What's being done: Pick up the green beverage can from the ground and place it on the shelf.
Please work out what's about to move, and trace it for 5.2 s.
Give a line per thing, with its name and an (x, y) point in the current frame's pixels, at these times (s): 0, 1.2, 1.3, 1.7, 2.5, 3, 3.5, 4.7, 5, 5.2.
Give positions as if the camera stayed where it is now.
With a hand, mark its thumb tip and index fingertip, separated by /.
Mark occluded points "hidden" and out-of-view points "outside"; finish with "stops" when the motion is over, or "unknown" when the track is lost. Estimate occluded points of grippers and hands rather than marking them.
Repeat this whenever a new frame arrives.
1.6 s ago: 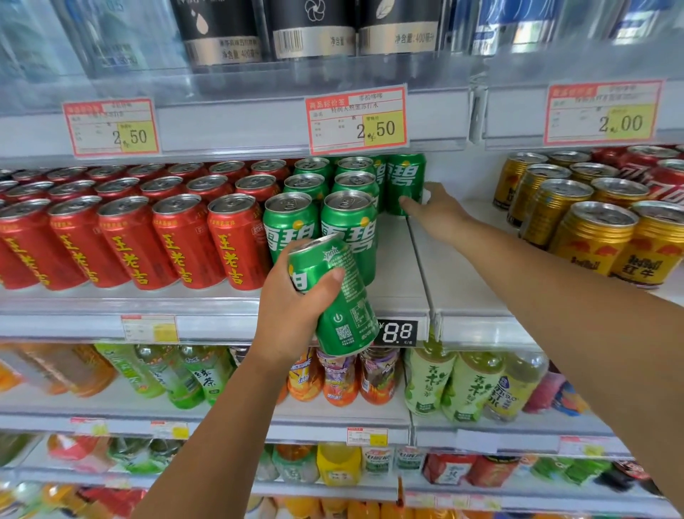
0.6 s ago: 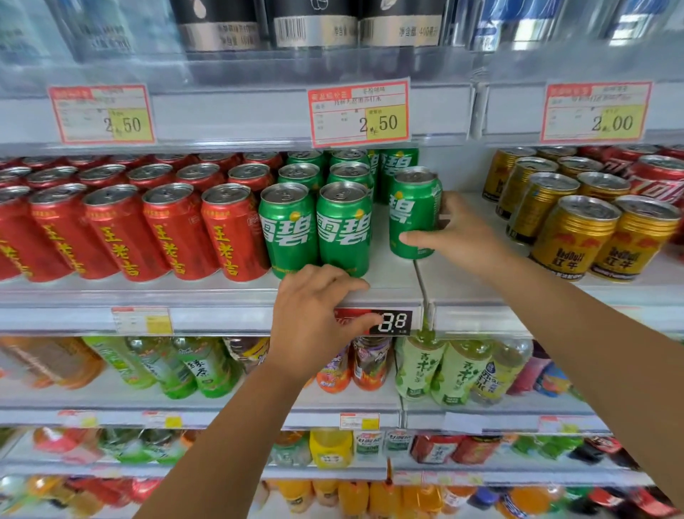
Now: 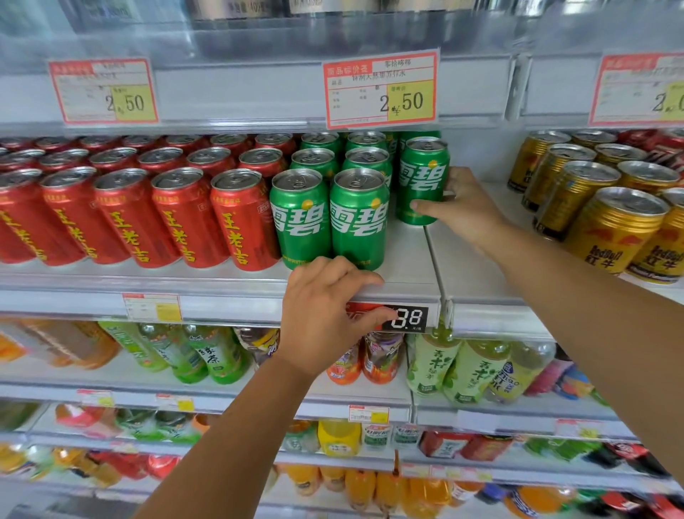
green Sprite can: (422, 181) (419, 160) stops
green Sprite can: hidden outside outside outside outside outside outside (425, 204) (420, 200) (418, 196)
green Sprite can: hidden outside outside outside outside outside (490, 504) (342, 293) (335, 287) (336, 288)
left hand: (397, 309)/(377, 278) (410, 316)/(409, 291) (450, 369)/(453, 353) outside outside outside outside/(501, 484) (353, 289)/(342, 252) (345, 278)/(339, 243) (347, 280)/(338, 245)
right hand: (408, 209)/(432, 181) (483, 210)/(487, 188) (539, 278)/(543, 261) outside outside outside outside (405, 203)/(427, 173) (405, 219)/(436, 187) (404, 213)/(437, 184)

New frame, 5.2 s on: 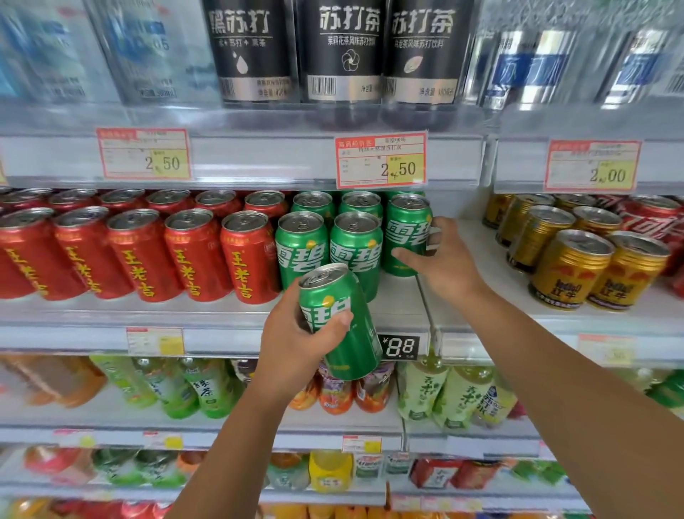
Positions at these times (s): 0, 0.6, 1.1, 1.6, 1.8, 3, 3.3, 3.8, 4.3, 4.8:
green Sprite can: (406, 235) (412, 212) stops
green Sprite can: (339, 321) (379, 311) (422, 261) (410, 263) (424, 262) stops
green Sprite can: outside outside outside outside outside outside outside outside outside (613, 390)
green Sprite can: outside outside outside outside outside outside outside outside (507, 503) (471, 360)
left hand: (349, 314)/(340, 282) (403, 318)/(376, 266) (371, 350)/(356, 309) (369, 345)/(356, 309) (368, 344)/(355, 302) outside outside outside outside/(511, 487) (503, 388)/(478, 321)
right hand: (394, 250)/(422, 223) (362, 353)/(380, 278) (405, 285)/(426, 245) (400, 288)/(423, 252) (403, 292)/(428, 240) outside outside outside outside (569, 389)/(617, 346)

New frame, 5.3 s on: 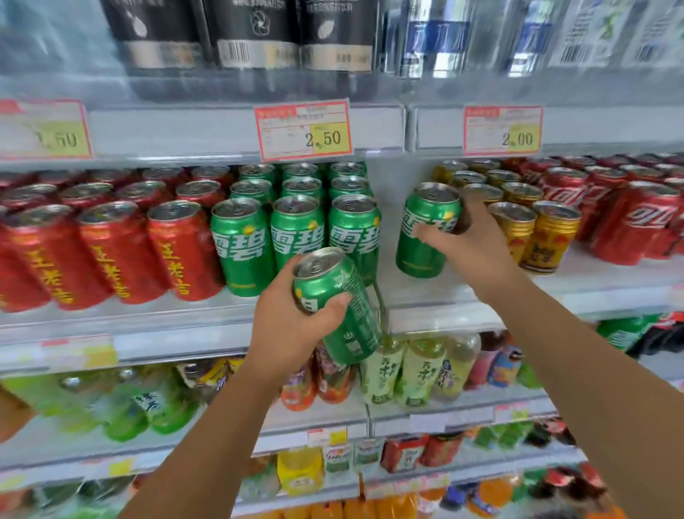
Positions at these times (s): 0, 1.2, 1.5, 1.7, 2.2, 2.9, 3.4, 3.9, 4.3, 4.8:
green Sprite can: (427, 230) (391, 189) (387, 185) (393, 179) (393, 179) (393, 179) (393, 179) (393, 179) (393, 179) hidden
green Sprite can: (337, 306) (338, 301) (338, 299) (338, 299) (374, 280) (415, 222) (399, 204) (390, 198) stops
left hand: (357, 295)/(332, 264) (340, 284)/(333, 259) (340, 280)/(333, 257) (339, 279)/(332, 257) (407, 269)/(362, 235) (362, 314)/(352, 292) (363, 312)/(351, 292) (362, 313)/(351, 294) (390, 376)/(391, 363) outside
right hand: (412, 227)/(434, 192) (377, 209)/(403, 182) (373, 201)/(400, 186) (379, 203)/(412, 184) (368, 337)/(381, 247) (400, 247)/(422, 211) (379, 228)/(398, 204) (383, 217)/(393, 202) (486, 259)/(479, 259) outside

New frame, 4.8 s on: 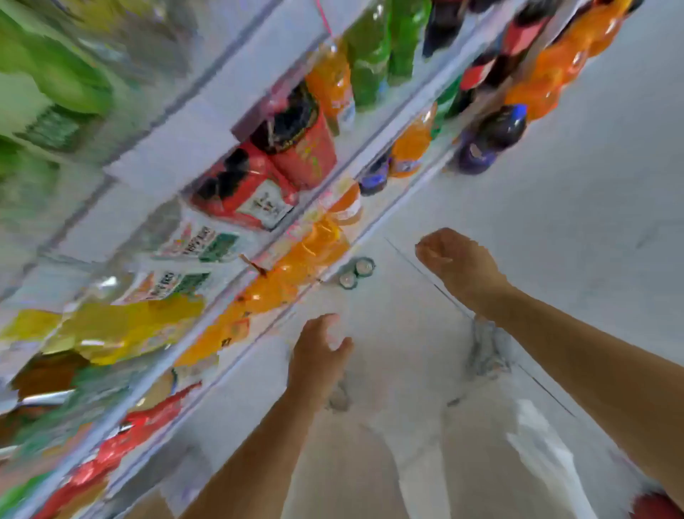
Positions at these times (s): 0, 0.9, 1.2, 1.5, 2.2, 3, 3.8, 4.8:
green Sprite can: (363, 268) (367, 270) (396, 278) (427, 232) hidden hidden hidden hidden
green Sprite can: (347, 279) (348, 280) (361, 288) (371, 264) hidden hidden hidden hidden
left hand: (349, 338)/(339, 316) (362, 286)/(343, 273) (377, 297)/(356, 281) (398, 284)/(363, 247) unknown
right hand: (416, 249)/(421, 254) (367, 281)/(368, 259) (386, 291)/(397, 266) (408, 262)/(426, 208) unknown

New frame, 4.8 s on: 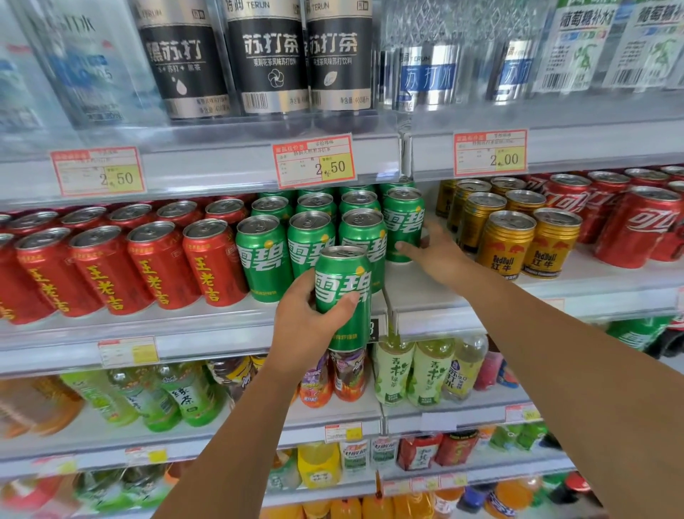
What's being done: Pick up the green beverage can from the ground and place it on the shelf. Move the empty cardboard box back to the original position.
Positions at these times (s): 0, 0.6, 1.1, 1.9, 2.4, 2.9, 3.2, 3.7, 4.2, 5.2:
green Sprite can: (403, 224) (401, 206) (401, 206) (401, 206) (401, 206) (401, 206) (401, 206) hidden hidden hidden
green Sprite can: (343, 297) (373, 286) (425, 245) (411, 248) (410, 246) (410, 246) (410, 246) hidden hidden hidden
left hand: (356, 292)/(351, 275) (387, 290)/(381, 261) (384, 314)/(367, 291) (386, 319)/(371, 301) (387, 318)/(370, 300) (384, 321)/(371, 296) (352, 359)/(345, 339) outside outside outside
right hand: (393, 244)/(416, 222) (378, 318)/(393, 254) (407, 271)/(429, 224) (395, 270)/(426, 232) (394, 270)/(426, 230) (396, 265)/(439, 219) (424, 329)/(449, 294) outside/(284, 510) outside outside

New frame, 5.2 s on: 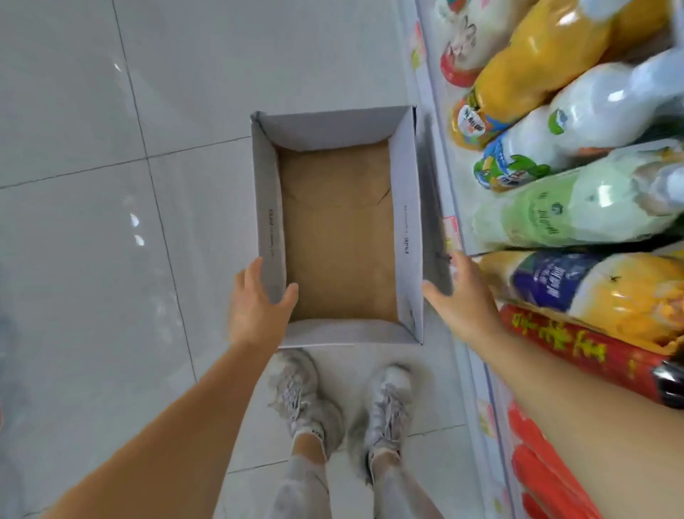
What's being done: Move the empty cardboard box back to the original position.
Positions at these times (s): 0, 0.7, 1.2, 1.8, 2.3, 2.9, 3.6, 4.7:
empty white cardboard box: (338, 229) (341, 228) (300, 232) hidden hidden hidden hidden outside
left hand: (293, 282)/(259, 258) (268, 245)/(260, 221) (139, 292)/(135, 254) unknown
right hand: (420, 283)/(445, 252) (409, 234)/(419, 213) (400, 220)/(407, 199) unknown

